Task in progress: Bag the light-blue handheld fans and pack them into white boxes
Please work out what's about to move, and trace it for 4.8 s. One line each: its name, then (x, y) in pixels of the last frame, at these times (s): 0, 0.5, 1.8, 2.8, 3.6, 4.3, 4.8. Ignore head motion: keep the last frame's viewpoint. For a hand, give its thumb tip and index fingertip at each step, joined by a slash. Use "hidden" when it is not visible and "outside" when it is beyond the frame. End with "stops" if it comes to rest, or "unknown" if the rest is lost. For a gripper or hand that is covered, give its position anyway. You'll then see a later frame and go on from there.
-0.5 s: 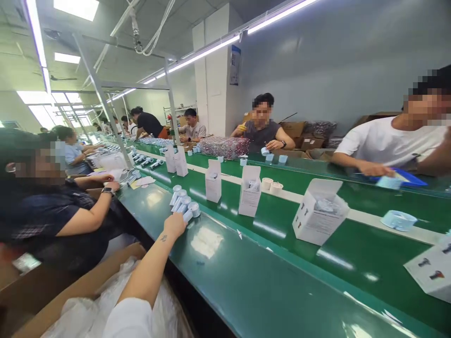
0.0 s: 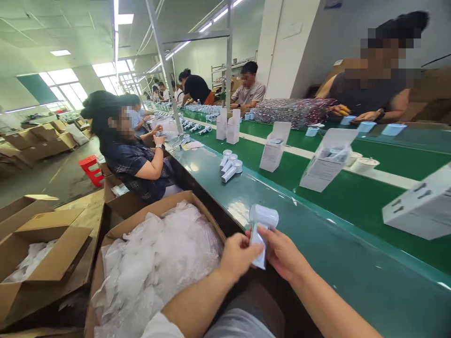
light-blue handheld fan: (260, 232) (260, 281) outside outside outside outside outside
clear bubble-wrap bag: hidden hidden hidden (363, 261) outside outside (424, 296)
left hand: (254, 235)/(250, 241) (194, 233)/(188, 235) unknown
right hand: (259, 226)/(256, 227) (252, 268)/(252, 268) outside/(450, 332) outside outside outside outside

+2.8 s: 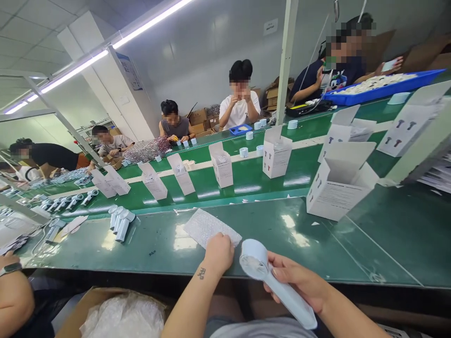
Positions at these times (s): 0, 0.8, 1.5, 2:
light-blue handheld fan: (273, 281) (253, 281) (255, 270) (251, 269)
clear bubble-wrap bag: (210, 230) (224, 231) (227, 234) (217, 233)
left hand: (231, 245)/(231, 246) (221, 251)/(224, 255) (227, 254)/(228, 248) (221, 246)/(220, 249)
right hand: (273, 274)/(256, 263) (247, 271)/(243, 260) (245, 253)/(246, 254) (241, 254)/(238, 257)

